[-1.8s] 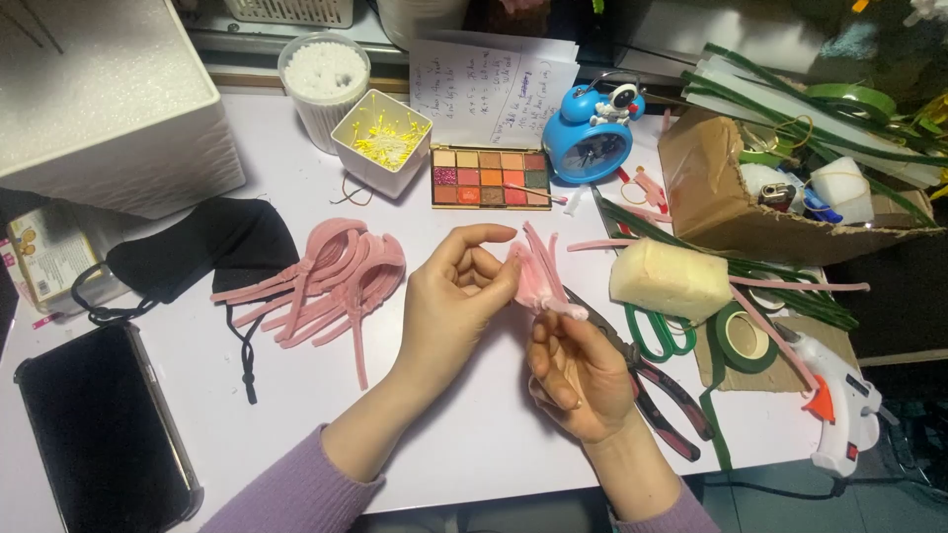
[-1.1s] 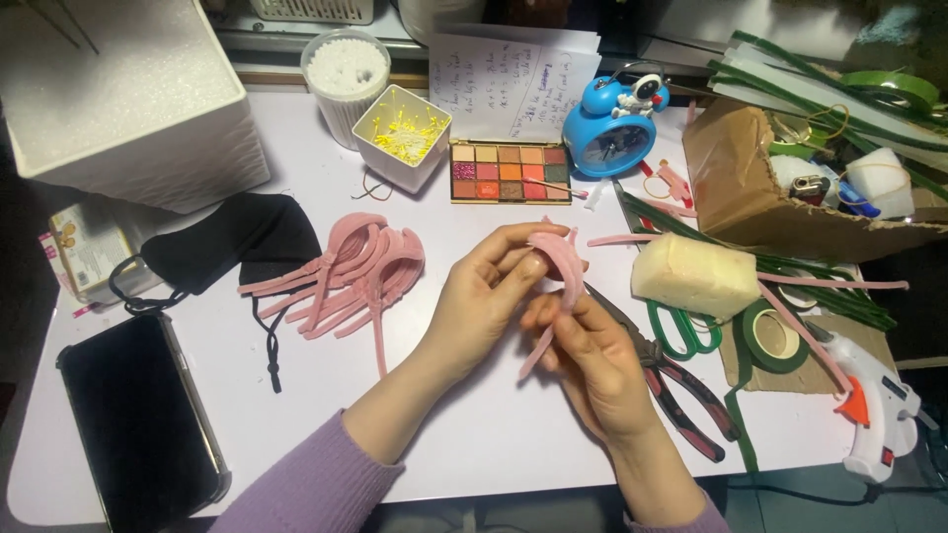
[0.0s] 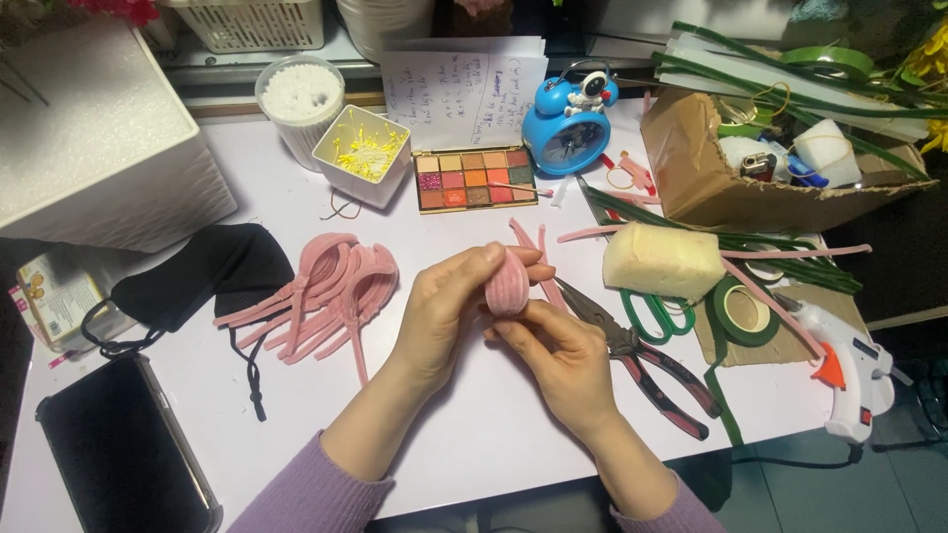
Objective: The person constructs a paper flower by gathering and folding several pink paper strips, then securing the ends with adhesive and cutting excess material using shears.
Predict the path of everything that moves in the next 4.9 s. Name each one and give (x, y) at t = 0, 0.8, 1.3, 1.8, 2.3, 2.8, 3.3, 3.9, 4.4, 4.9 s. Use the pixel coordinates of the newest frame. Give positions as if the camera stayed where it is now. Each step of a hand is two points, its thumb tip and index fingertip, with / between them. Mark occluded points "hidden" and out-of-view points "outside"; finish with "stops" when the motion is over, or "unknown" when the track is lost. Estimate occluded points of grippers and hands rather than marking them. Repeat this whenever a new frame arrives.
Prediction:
pink pipe-cleaner petal: (507, 283) (508, 285) (519, 259) (521, 264) (535, 240) (539, 242) (536, 239) (534, 243) (537, 241) (415, 193)
short pink pipe cleaner: hidden hidden (508, 351) (510, 349) (534, 332) hidden hidden hidden hidden (500, 301)
left hand: (499, 252)/(544, 258) (462, 241)/(554, 245) (448, 223)/(498, 196) (476, 235)/(536, 226) (534, 286)/(542, 273) (541, 288)/(547, 282) (537, 283)/(547, 283) (544, 295)/(549, 282) (545, 290)/(546, 281) (389, 264)/(386, 249)
right hand: (500, 325)/(496, 306) (495, 330)/(492, 318) (507, 321)/(499, 319) (505, 321)/(499, 314) (546, 297)/(528, 287) (540, 306)/(527, 299) (542, 302)/(529, 298) (551, 302)/(531, 302) (542, 304)/(529, 300) (530, 307)/(515, 300)

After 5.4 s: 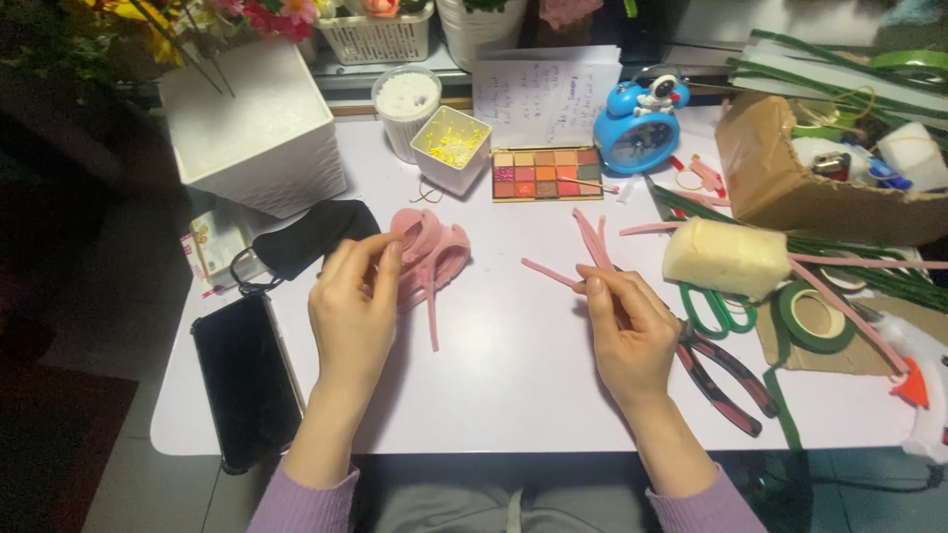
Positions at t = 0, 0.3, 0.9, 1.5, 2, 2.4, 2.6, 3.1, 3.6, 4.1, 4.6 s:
short pink pipe cleaner: (570, 283) (610, 303) (614, 300) (596, 303) (618, 267) (573, 208) (561, 210) (546, 206) (551, 213) (550, 275) (549, 268)
left hand: (397, 248)/(398, 241) (551, 296)/(554, 275) (581, 299)/(585, 295) (574, 302)/(576, 294) (582, 263)/(584, 254) (513, 219)/(511, 200) (496, 208)/(500, 193) (489, 205)/(498, 186) (516, 227)/(514, 200) (551, 236)/(552, 226) (556, 236)/(556, 232)
right hand: (594, 275)/(580, 269) (663, 269)/(627, 284) (633, 304)/(639, 298) (617, 308)/(623, 304) (651, 284)/(648, 269) (641, 207)/(622, 200) (651, 194)/(632, 188) (621, 210)/(606, 200) (628, 209)/(613, 190) (587, 236)/(590, 219) (561, 232)/(563, 224)

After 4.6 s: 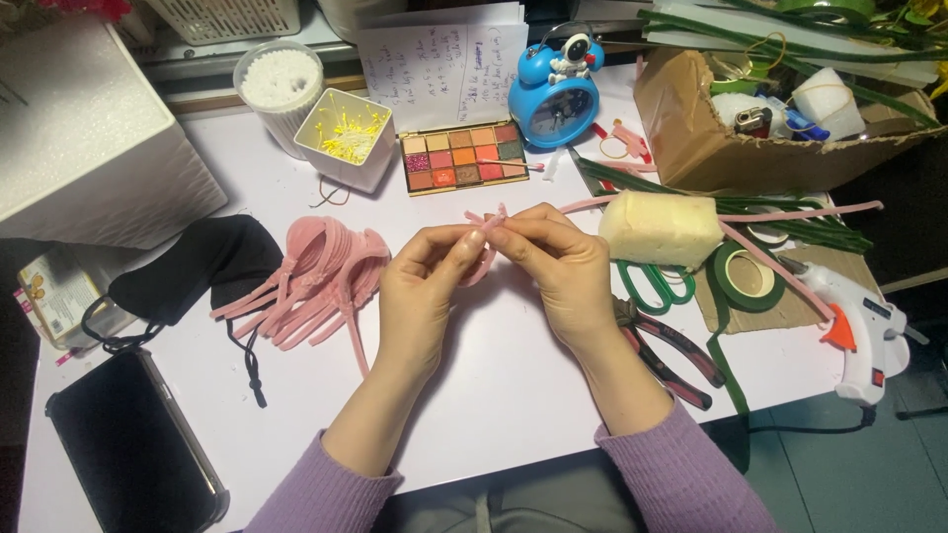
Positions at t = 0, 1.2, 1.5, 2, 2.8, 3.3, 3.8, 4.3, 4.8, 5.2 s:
short pink pipe cleaner: (477, 272) (466, 251) (502, 236) (545, 211) (527, 231) (460, 236) (407, 247) (436, 255) (432, 257) (442, 260)
short pink pipe cleaner: hidden hidden hidden hidden hidden hidden (499, 219) (525, 234) (479, 251) (487, 244)
left hand: (480, 234)/(480, 228) (498, 245)/(492, 230) (501, 254)/(477, 223) (499, 255)/(493, 250) (510, 259)/(510, 266) (422, 212)/(437, 192) (446, 223)/(438, 199) (472, 236)/(479, 221) (472, 233)/(480, 234) (476, 235)/(494, 239)
right hand: (484, 231)/(485, 221) (513, 223)/(510, 216) (543, 202)/(535, 195) (590, 187)/(581, 180) (557, 197)/(549, 191) (481, 243)/(494, 234) (499, 235)/(510, 226) (536, 212)/(546, 211) (465, 276)/(472, 314) (469, 276)/(480, 311)

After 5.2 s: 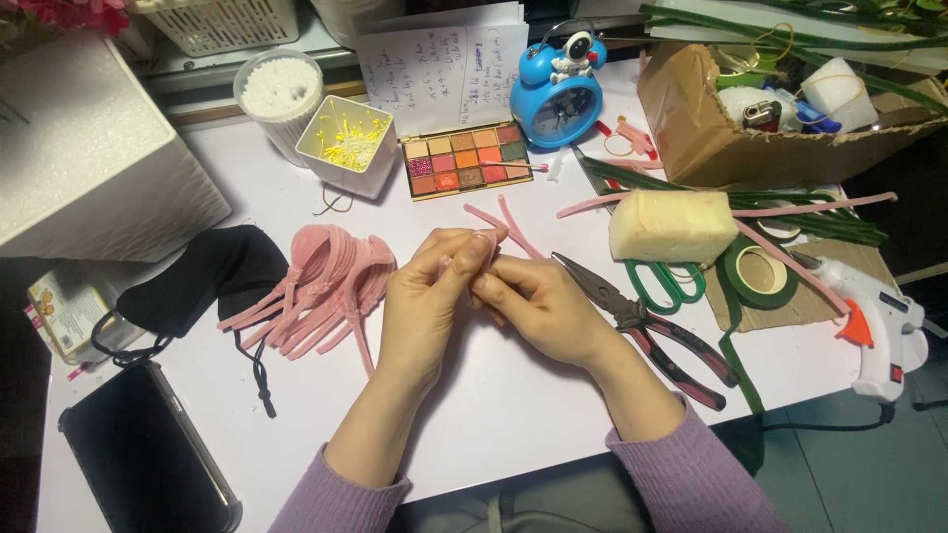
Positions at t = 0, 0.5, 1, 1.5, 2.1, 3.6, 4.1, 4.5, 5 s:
short pink pipe cleaner: (446, 264) (459, 273) (459, 272) (459, 271) (463, 269) hidden (482, 238) stops
short pink pipe cleaner: (490, 246) (481, 310) (497, 271) (522, 236) (535, 238) (502, 225) (494, 256) (499, 253) (502, 267)
left hand: (479, 237)/(497, 241) (503, 264)/(506, 283) (496, 238)/(521, 258) (517, 259)/(513, 258) (523, 260)/(513, 284) (453, 239)/(474, 199) (492, 254)/(480, 230) (491, 248)/(470, 229) (493, 243)/(475, 243)
right hand: (473, 279)/(485, 313) (507, 256)/(493, 248) (529, 224)/(520, 236) (557, 199)/(552, 197) (568, 198)/(562, 198) (516, 227)/(516, 221) (499, 235)/(493, 232) (500, 236)/(496, 237) (495, 235)/(486, 235)

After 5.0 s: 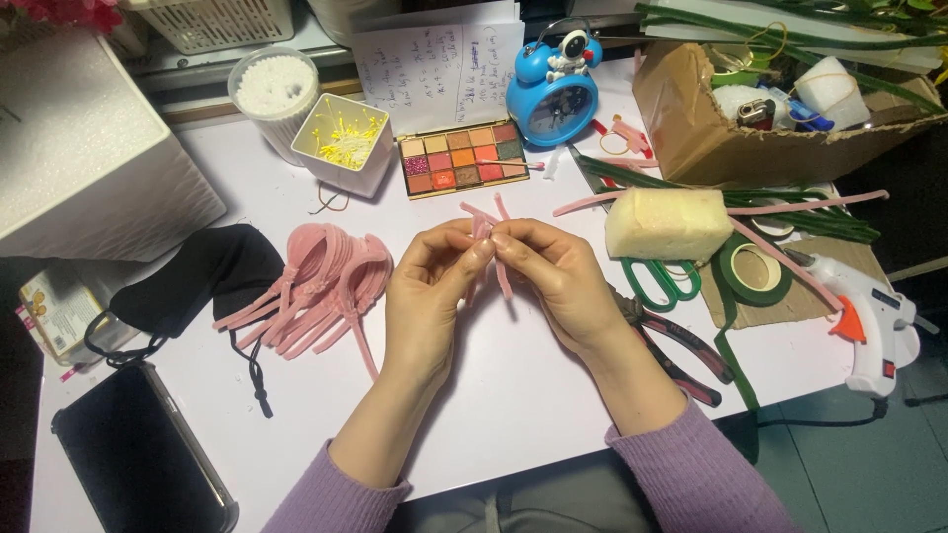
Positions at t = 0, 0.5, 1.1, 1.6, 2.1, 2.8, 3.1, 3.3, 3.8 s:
short pink pipe cleaner: (480, 232) (473, 266) (470, 274) (468, 280) (470, 280) (469, 278) (474, 249) (485, 266) (484, 273)
short pink pipe cleaner: (498, 266) (494, 271) (480, 280) (474, 286) (493, 283) (495, 262) (493, 259) (495, 278) (490, 279)
right hand: (491, 235)/(482, 235) (489, 238)/(482, 234) (474, 257)/(474, 244) (476, 275)/(480, 251) (487, 264)/(494, 254) (486, 267)/(496, 252) (486, 266)/(498, 253) (486, 265)/(496, 251) (478, 265)/(486, 253)

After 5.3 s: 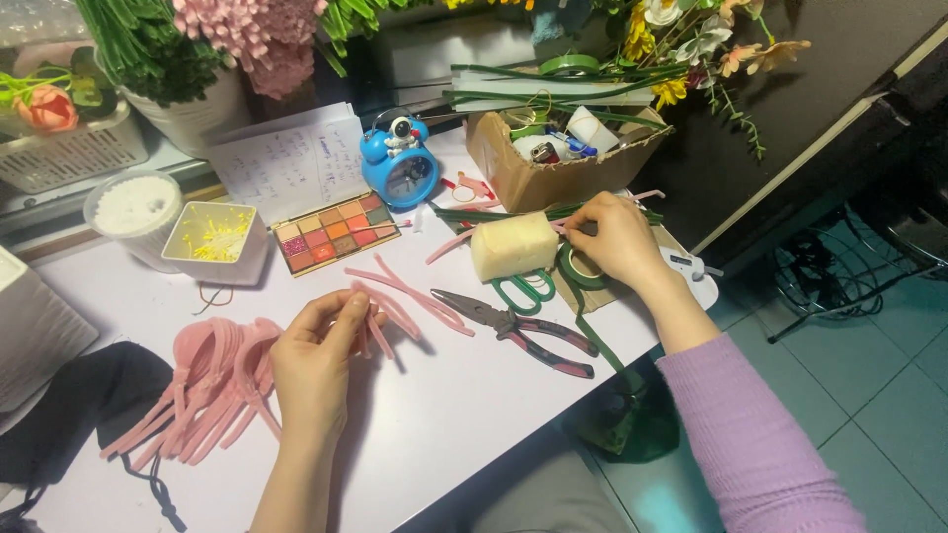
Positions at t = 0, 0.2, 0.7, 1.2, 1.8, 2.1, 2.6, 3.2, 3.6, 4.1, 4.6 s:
short pink pipe cleaner: (376, 323) (374, 322) (384, 330) (391, 341) (401, 314) (387, 311) (392, 309) (467, 367) (386, 300) (471, 362) (492, 388)
short pink pipe cleaner: (394, 311) (393, 310) (402, 321) (410, 336) (411, 318) (396, 318) (402, 316) (475, 366) (397, 310) (478, 362) (497, 389)
long pink pipe cleaner: (561, 228) (556, 187) (592, 192) (575, 264) (532, 377) (476, 378) (433, 339) (472, 394) (426, 337) (479, 384) (492, 400)
left hand: (361, 299)/(360, 297) (363, 301)/(364, 297) (368, 304)/(365, 302) (381, 308)/(373, 308) (408, 310)/(409, 306) (381, 306)/(381, 304) (390, 307)/(392, 316) (470, 373)/(466, 369) (378, 305)/(378, 303) (465, 371)/(469, 363) (487, 394)/(485, 392)
right hand: (567, 231)/(567, 229) (581, 198)/(576, 199) (551, 233)/(548, 218) (441, 331)/(447, 318) (408, 346)/(410, 334) (420, 376)/(416, 359) (494, 340)/(491, 347) (531, 281)/(510, 274) (501, 396)/(488, 297) (512, 274)/(493, 253) (500, 283)/(489, 250)

